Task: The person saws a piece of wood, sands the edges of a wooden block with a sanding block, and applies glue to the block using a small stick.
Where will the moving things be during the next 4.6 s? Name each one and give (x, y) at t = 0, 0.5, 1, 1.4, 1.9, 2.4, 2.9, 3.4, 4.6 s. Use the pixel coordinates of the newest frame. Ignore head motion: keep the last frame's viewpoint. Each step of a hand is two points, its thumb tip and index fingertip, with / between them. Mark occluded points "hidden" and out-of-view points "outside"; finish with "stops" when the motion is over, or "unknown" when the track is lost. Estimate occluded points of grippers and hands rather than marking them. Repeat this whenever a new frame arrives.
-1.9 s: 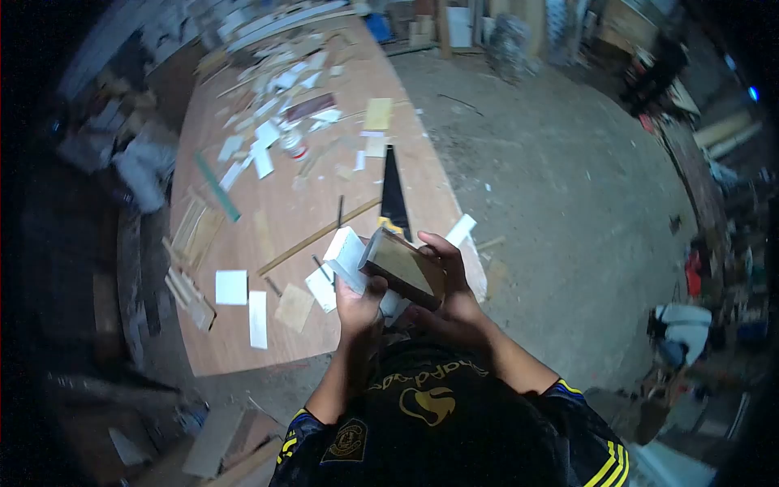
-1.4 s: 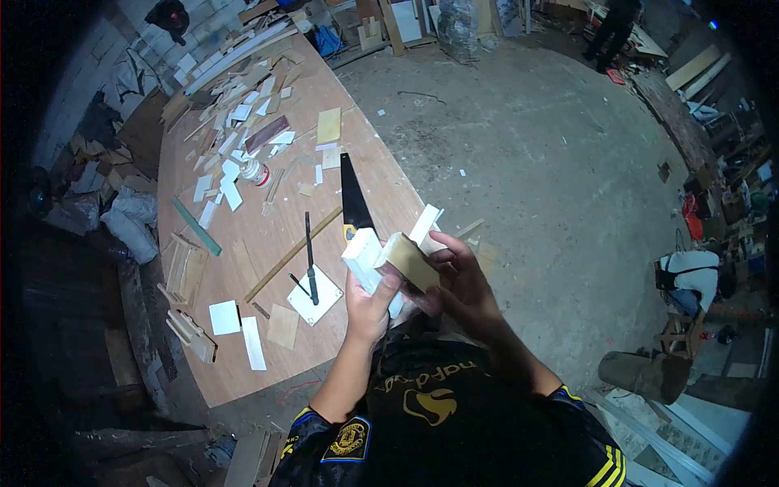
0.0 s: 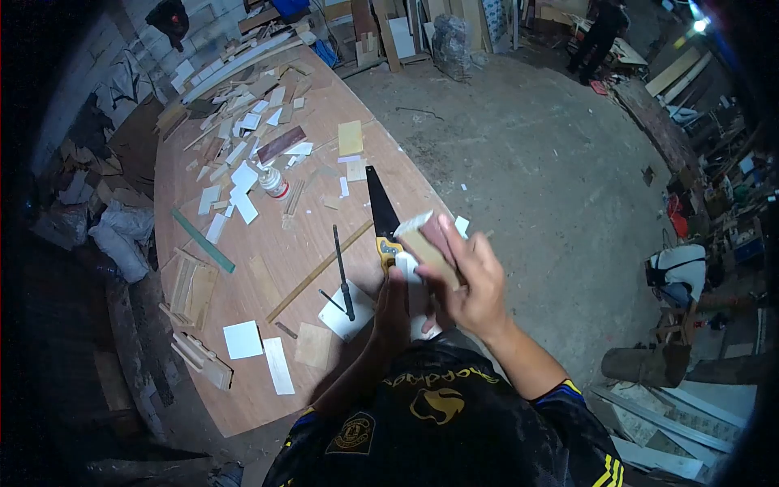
white rectangular block: (413, 290) (407, 284) (416, 277) (419, 287) (416, 286) (440, 285) (456, 281) (416, 274) (451, 258)
yellow and maroon sanding block: (430, 248) (425, 239) (477, 243) (466, 249) (455, 255) (464, 235) (493, 247) (459, 251) (424, 129)
left hand: (385, 271)/(429, 275) (381, 265)/(419, 276) (429, 292)/(420, 263) (437, 317)/(420, 274) (433, 304)/(417, 268) (448, 302)/(439, 265) (474, 298)/(465, 278) (441, 291)/(420, 268) (460, 274)/(423, 240)
right hand: (428, 270)/(446, 219) (420, 262)/(435, 207) (469, 263)/(496, 203) (458, 271)/(472, 214) (446, 276)/(451, 219) (462, 265)/(470, 205) (483, 272)/(494, 212) (454, 275)/(455, 214) (431, 151)/(409, 101)

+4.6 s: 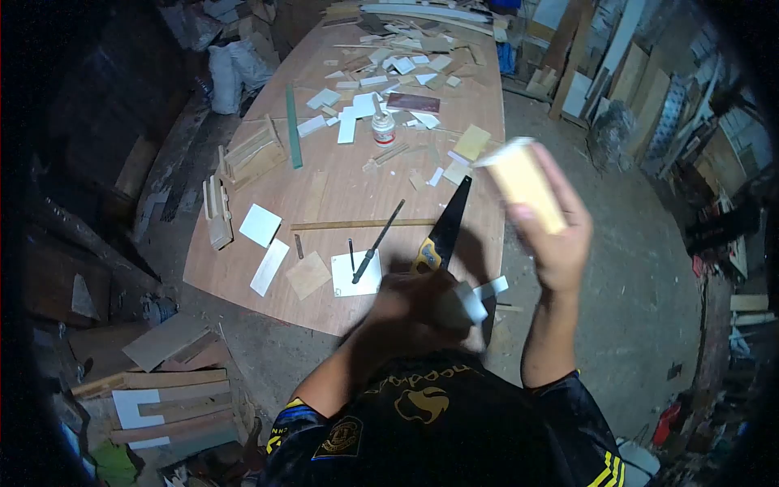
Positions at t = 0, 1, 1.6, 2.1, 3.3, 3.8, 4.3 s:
white rectangular block: (460, 307) (342, 314) (335, 316) (349, 305) (367, 321) (361, 320) (374, 325)
yellow and maroon sanding block: (523, 187) (364, 235) (343, 288) (371, 276) (386, 291) (391, 298) (378, 290)
left hand: (456, 326)/(451, 274) (293, 300)/(355, 283) (359, 324)/(339, 293) (356, 316)/(340, 295) (380, 323)/(370, 302) (384, 322)/(372, 303) (384, 321)/(386, 313)
right hand: (514, 211)/(530, 154) (372, 274)/(351, 237) (351, 317)/(343, 245) (365, 304)/(366, 237) (383, 319)/(366, 284) (399, 325)/(378, 275) (390, 318)/(369, 280)

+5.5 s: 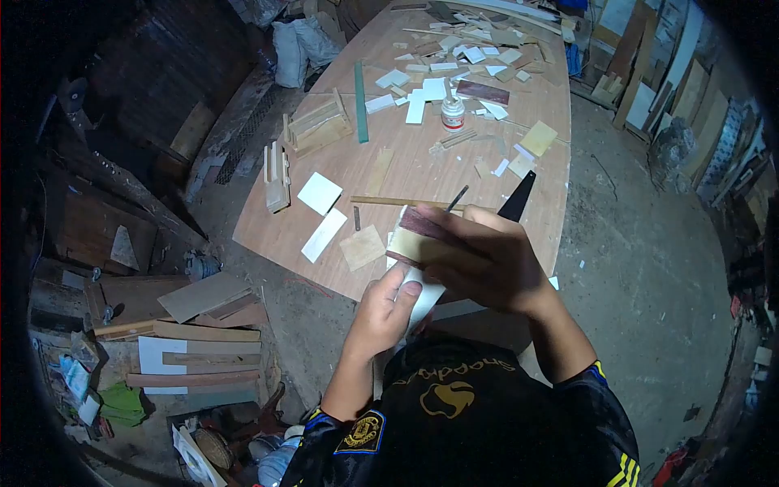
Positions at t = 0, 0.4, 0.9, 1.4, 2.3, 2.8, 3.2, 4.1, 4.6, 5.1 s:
white rectangular block: (422, 296) (429, 299) (422, 288) (421, 297) (421, 294) (423, 296) (415, 292) (404, 293) (416, 280) (420, 297)
yellow and maroon sanding block: (438, 243) (437, 244) (427, 255) (412, 259) (430, 256) (414, 260) (440, 223) (471, 231) (447, 248) (446, 264)
left hand: (414, 281)/(425, 277) (425, 286)/(427, 277) (408, 276)/(412, 263) (416, 291)/(417, 271) (427, 292)/(426, 263) (422, 301)/(421, 277) (413, 297)/(415, 276) (416, 289)/(400, 263) (438, 302)/(417, 260) (432, 305)/(422, 269)
right hand: (434, 278)/(424, 214) (435, 277)/(423, 218) (434, 281)/(419, 221) (415, 279)/(400, 219) (426, 277)/(413, 217) (422, 281)/(404, 226) (443, 248)/(433, 187) (462, 258)/(474, 191) (453, 276)/(443, 209) (456, 291)/(441, 239)

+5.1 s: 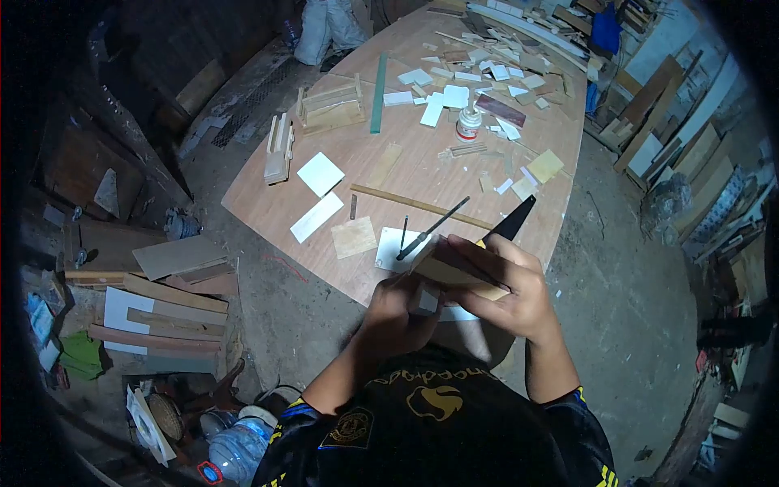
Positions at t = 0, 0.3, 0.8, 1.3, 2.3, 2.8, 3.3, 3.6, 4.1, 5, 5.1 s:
white rectangular block: (425, 297) (432, 303) (427, 299) (431, 306) (432, 303) (415, 277) (419, 289) (411, 293) (409, 294) (417, 271) (417, 266)
yellow and maroon sanding block: (461, 268) (445, 264) (457, 272) (450, 257) (457, 259) (496, 220) (467, 218) (454, 239) (453, 239) (448, 239) (446, 236)
left hand: (434, 306)/(433, 269) (445, 302)/(448, 286) (445, 309)/(448, 283) (441, 310)/(443, 302) (447, 304)/(455, 297) (431, 286)/(428, 284) (431, 295)/(431, 292) (419, 275)/(429, 268) (346, 246)/(434, 258) (438, 276)/(424, 254) (434, 271)/(419, 250)
right hand: (464, 296)/(462, 243) (449, 294)/(445, 240) (461, 299)/(448, 243) (448, 290)/(441, 237) (456, 289)/(451, 240) (491, 255)/(507, 191) (462, 246)/(459, 202) (450, 269)/(455, 204) (437, 273)/(446, 207) (436, 261)/(459, 209) (436, 260)/(459, 209)

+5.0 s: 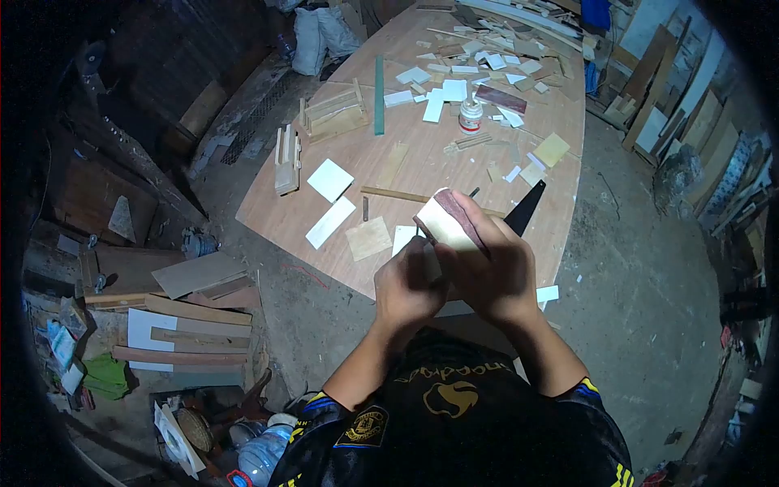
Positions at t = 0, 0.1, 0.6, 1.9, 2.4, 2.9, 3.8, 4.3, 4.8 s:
white rectangular block: (427, 263) (427, 258) (433, 242) (457, 250) (432, 236) (435, 238) (438, 252) stops
yellow and maroon sanding block: (452, 226) (450, 224) (457, 215) (465, 186) (492, 185) (484, 210) (451, 206) stops
left hand: (448, 265)/(433, 246) (444, 262)/(428, 242) (448, 248)/(429, 235) (470, 259)/(457, 238) (438, 240)/(429, 231) (449, 252)/(437, 223) (453, 261)/(442, 240) (450, 261)/(446, 238) (447, 260)/(439, 244)
right hand: (443, 250)/(460, 197) (442, 249)/(460, 196) (443, 230)/(461, 177) (454, 199)/(468, 152) (508, 182)/(488, 159) (477, 232)/(496, 170) (445, 232)/(454, 173) (450, 243)/(451, 177) (449, 242)/(445, 189)

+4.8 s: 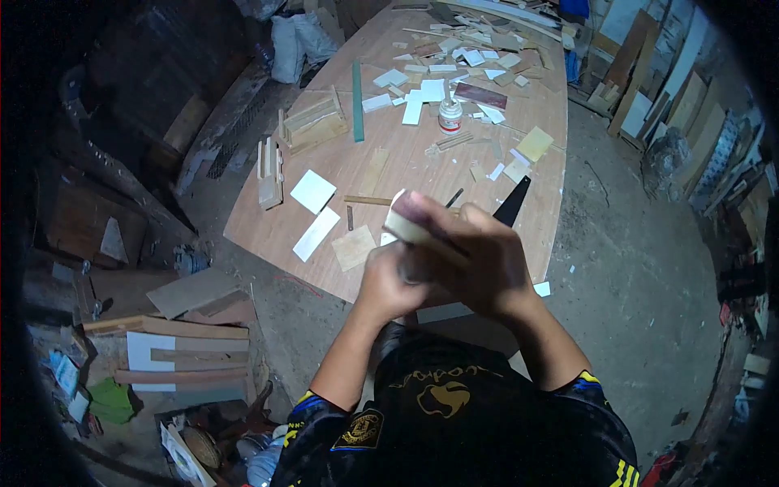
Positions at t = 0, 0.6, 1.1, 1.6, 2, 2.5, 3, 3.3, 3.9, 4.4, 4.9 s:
white rectangular block: (414, 264) (427, 269) (389, 270) (367, 273) (377, 282) (323, 261) (317, 261) (306, 273) (329, 287) (352, 306) (358, 313)
yellow and maroon sanding block: (426, 228) (440, 198) (482, 203) (455, 231) (392, 221) (388, 285) (367, 278) (405, 239) (405, 252) (387, 235) (360, 271)
left hand: (428, 273)/(420, 256) (437, 274)/(430, 268) (406, 264)/(403, 264) (316, 233)/(378, 240) (321, 246)/(385, 243) (280, 246)/(311, 231) (283, 248)/(306, 238) (257, 253)/(295, 228) (274, 271)/(333, 240) (336, 285)/(344, 267) (355, 290)/(342, 272)
right hand: (426, 258)/(416, 206) (439, 227)/(439, 172) (472, 223)/(487, 162) (444, 252)/(456, 188) (393, 247)/(384, 201) (391, 299)/(402, 265) (373, 285)/(374, 264) (394, 250)/(407, 205) (389, 271)/(412, 208) (382, 262)/(388, 206) (372, 297)/(376, 237)

